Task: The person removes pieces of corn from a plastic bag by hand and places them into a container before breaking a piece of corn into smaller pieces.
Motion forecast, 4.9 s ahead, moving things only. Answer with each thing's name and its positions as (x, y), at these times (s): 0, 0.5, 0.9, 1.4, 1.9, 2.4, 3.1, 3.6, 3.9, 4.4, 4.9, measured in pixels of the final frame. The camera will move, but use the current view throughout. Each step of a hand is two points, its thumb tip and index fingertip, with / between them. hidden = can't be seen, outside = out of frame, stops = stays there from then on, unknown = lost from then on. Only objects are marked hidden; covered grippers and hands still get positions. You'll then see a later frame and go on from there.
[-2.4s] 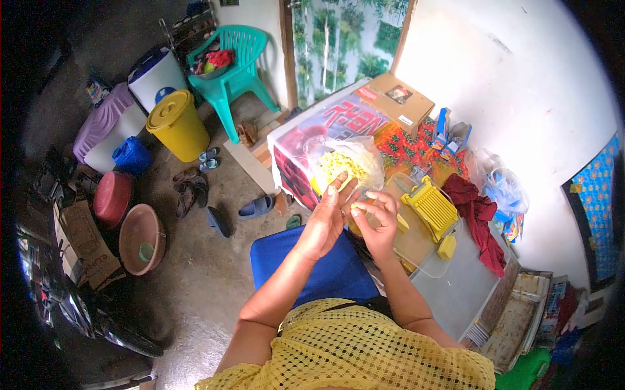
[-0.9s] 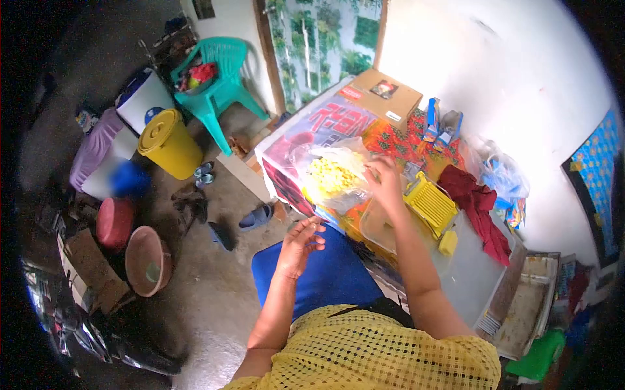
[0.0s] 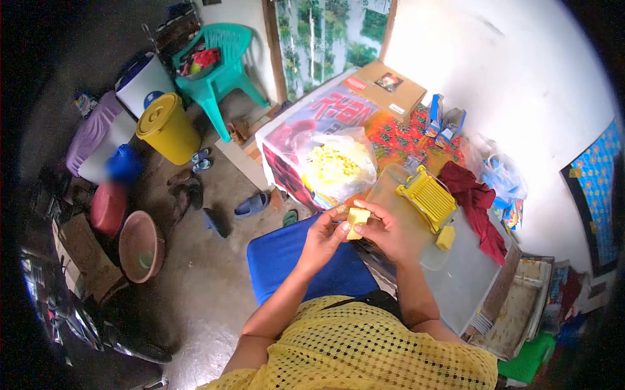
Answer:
pale yellow food block: (357, 221) (344, 232) (332, 238) (332, 230) (335, 228) (336, 228) (370, 221) (391, 217) stops
thin pale yellow food strips: hidden hidden hidden hidden hidden (321, 227) (330, 229) (339, 232) (333, 227) (335, 233) (328, 230)
left hand: (347, 225)/(345, 209) (335, 228)/(340, 224) (319, 220)/(332, 225) (314, 221)/(330, 215) (319, 223)/(336, 220) (315, 216)/(328, 219) (329, 225)/(330, 222) (332, 228)/(339, 224) (325, 222)/(331, 220) (332, 226)/(335, 230) (319, 223)/(330, 222)
right hand: (358, 228)/(356, 203) (346, 237)/(344, 210) (333, 240)/(332, 218) (335, 231)/(336, 210) (336, 228)/(337, 206) (338, 227)/(341, 204) (364, 218)/(367, 203) (347, 227)/(342, 212) (349, 225)/(344, 211) (345, 230)/(340, 215) (350, 223)/(341, 211)

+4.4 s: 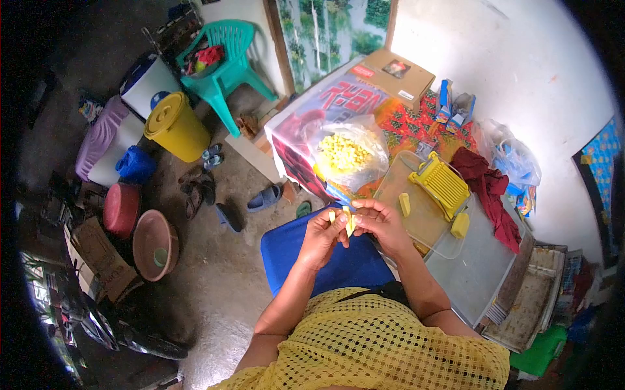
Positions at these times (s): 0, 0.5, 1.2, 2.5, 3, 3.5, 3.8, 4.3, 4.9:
thin pale yellow food strips: (348, 221) (341, 219) (338, 215) hidden (339, 161) (344, 155) (345, 154) (347, 152) (335, 155)
left hand: (344, 215)/(348, 219) (331, 212)/(342, 211) (338, 210)/(347, 212) (340, 148)/(338, 152) (342, 152)/(346, 154) (346, 154)/(343, 154) (348, 153)/(343, 154) (347, 154)/(344, 153) (338, 155)/(336, 153)
right hand: (358, 218)/(352, 204) (363, 211)/(353, 199) (356, 218)/(354, 200) (357, 142)/(356, 133) (350, 148)/(345, 139) (353, 148)/(349, 141) (356, 149)/(352, 142) (358, 145)/(354, 139) (363, 144)/(359, 137)

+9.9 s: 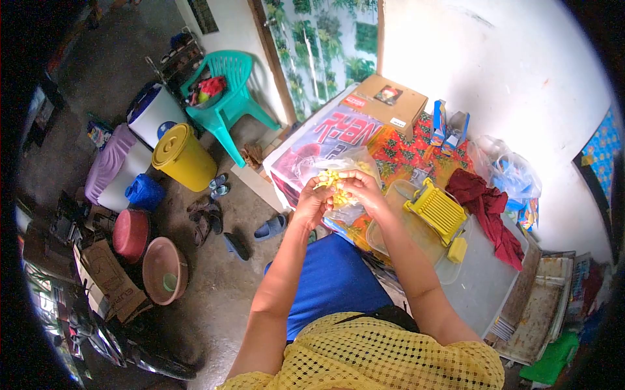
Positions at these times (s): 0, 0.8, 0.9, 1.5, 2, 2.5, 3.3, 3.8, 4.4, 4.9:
thin pale yellow food strips: (327, 184) (322, 183) (322, 183) (324, 185) (333, 189) (339, 189) (339, 188) (330, 189) (335, 192) (341, 188)
left hand: (334, 188)/(326, 180) (333, 186)/(325, 178) (333, 185)/(325, 179) (330, 186)/(324, 181) (329, 186)/(330, 184) (336, 190)/(335, 188) (332, 190)/(333, 187) (329, 190)/(333, 181) (333, 186)/(335, 188) (336, 188)/(336, 189)

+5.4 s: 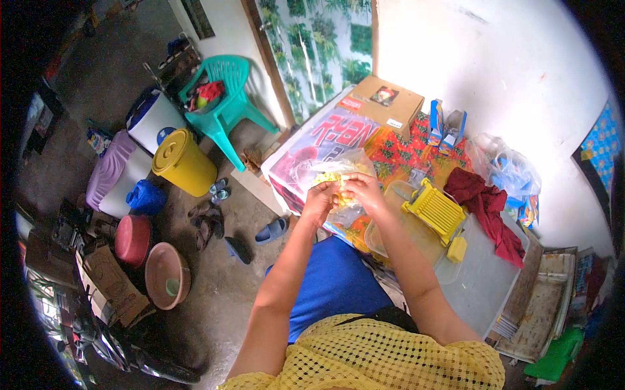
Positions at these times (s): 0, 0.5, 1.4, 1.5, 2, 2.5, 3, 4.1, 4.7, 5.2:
thin pale yellow food strips: (340, 186) (354, 179) (341, 186) (341, 186) (341, 188) (338, 188) (341, 188) (349, 176) (345, 176) (357, 176)

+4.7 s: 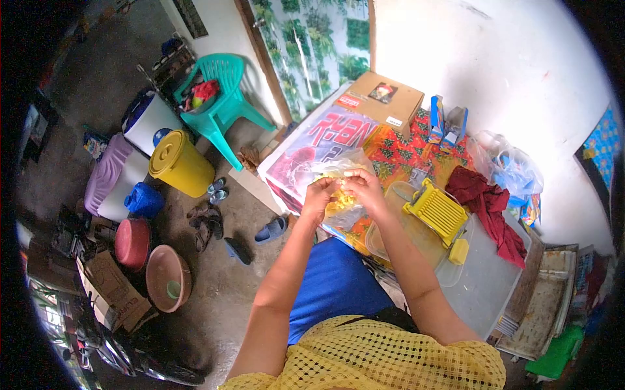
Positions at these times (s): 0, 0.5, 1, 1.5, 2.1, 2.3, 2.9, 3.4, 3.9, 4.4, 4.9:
pale yellow food block: hidden hidden (401, 239) (397, 239) (360, 268) (358, 270) (352, 263) (346, 263) (340, 252) (341, 265) (348, 258)
thin pale yellow food strips: (344, 179) (357, 178) hidden hidden hidden hidden hidden hidden hidden hidden hidden
left hand: (339, 183)/(339, 182) (332, 180)/(334, 179) (329, 203)/(319, 188) (357, 249)/(360, 243) (355, 252)/(362, 252) (352, 253)/(361, 255) (335, 247)/(353, 245) (336, 247)/(347, 238) (340, 261)/(339, 235) (330, 252)/(341, 245) (344, 256)/(348, 261)
right hand: (346, 182)/(345, 174) (348, 180)/(350, 172) (392, 206)/(394, 197) (394, 240)/(398, 226) (363, 266)/(362, 248) (362, 267)/(360, 251) (356, 260)/(355, 244) (353, 266)/(348, 253) (349, 261)/(347, 237) (351, 270)/(345, 249) (356, 256)/(353, 242)

